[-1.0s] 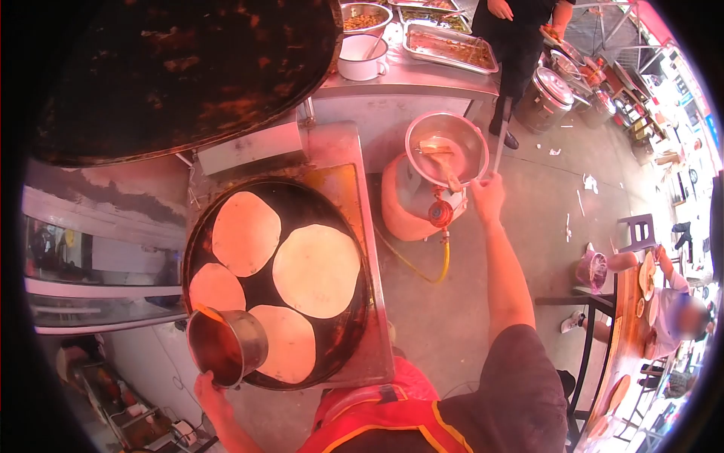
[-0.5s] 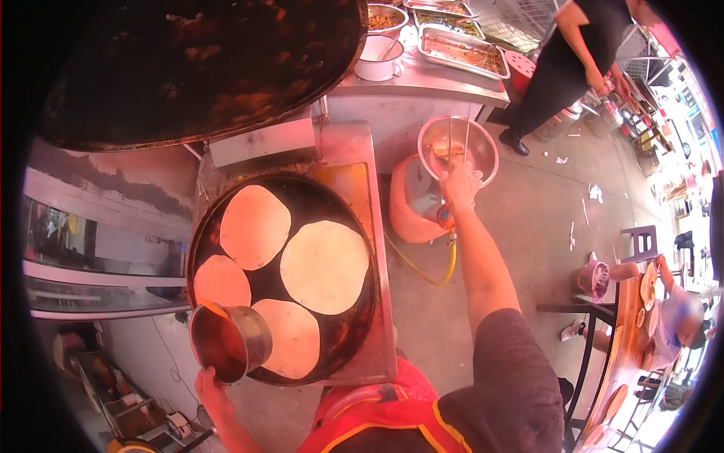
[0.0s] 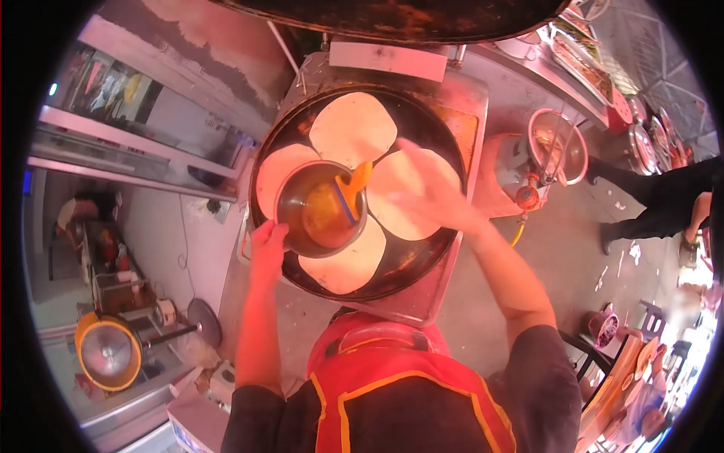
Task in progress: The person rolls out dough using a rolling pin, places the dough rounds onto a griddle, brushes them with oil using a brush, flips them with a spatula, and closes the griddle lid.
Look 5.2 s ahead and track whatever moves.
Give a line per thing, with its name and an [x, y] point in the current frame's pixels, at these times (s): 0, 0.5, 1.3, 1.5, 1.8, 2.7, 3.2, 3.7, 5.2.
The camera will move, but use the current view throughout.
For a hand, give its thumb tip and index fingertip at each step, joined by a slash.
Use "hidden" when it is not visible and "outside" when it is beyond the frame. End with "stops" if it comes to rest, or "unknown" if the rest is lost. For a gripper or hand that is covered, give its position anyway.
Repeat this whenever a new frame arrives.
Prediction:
steel oil pot: [321, 208] [311, 214] [259, 215] [251, 213] [237, 223] [206, 230] [198, 241] [207, 234] [257, 232]
orange and blue basting brush: [350, 193] [301, 222] [447, 191] [385, 143] [384, 93] [246, 203] [254, 203] [261, 232] [326, 255]
left hand: [282, 230]/[285, 227] [275, 216]/[276, 223] [229, 222]/[231, 229] [223, 227]/[226, 233] [211, 239]/[217, 239] [185, 242]/[192, 242] [181, 257]/[187, 254] [187, 250]/[192, 250] [231, 230]/[233, 235]
right hand: [397, 191]/[403, 148] [297, 235]/[300, 219] [454, 183]/[456, 183] [394, 139]/[394, 142] [375, 89]/[379, 93] [250, 205]/[248, 199] [259, 204]/[258, 198] [272, 231]/[267, 223] [333, 253]/[335, 249]

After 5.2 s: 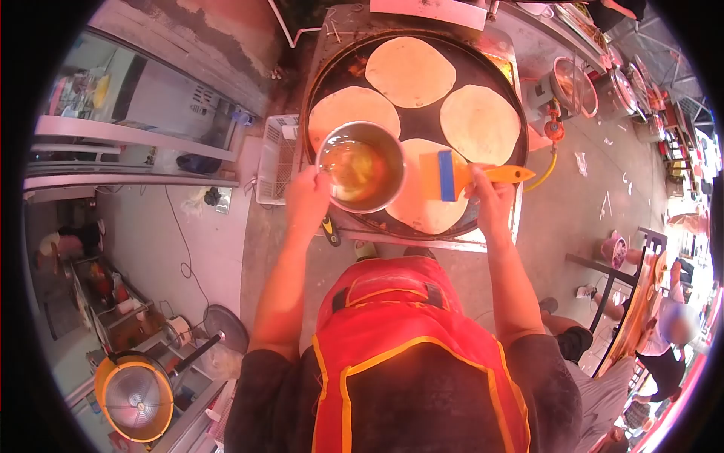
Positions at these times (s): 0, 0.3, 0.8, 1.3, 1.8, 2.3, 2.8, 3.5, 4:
steel oil pot: [361, 168] [332, 165] [329, 167] [340, 160] [345, 152] [327, 167] [323, 177] [302, 195] [253, 260]
orange and blue basting brush: [462, 176] [482, 158] [467, 193] [495, 104] [518, 107] [433, 171] [458, 99] [317, 168] [263, 239]
left hand: [321, 172]/[320, 181] [294, 178]/[293, 186] [290, 182]/[288, 189] [303, 172]/[302, 183] [308, 163]/[309, 174] [288, 180]/[288, 190] [286, 192]/[285, 197] [277, 227]/[279, 228] [238, 295]/[245, 293]
right hand: [476, 169]/[468, 168] [475, 156]/[476, 156] [464, 182]/[466, 189] [496, 100]/[490, 100] [515, 106]/[515, 102] [434, 176]/[431, 166] [462, 100]/[459, 98] unknown

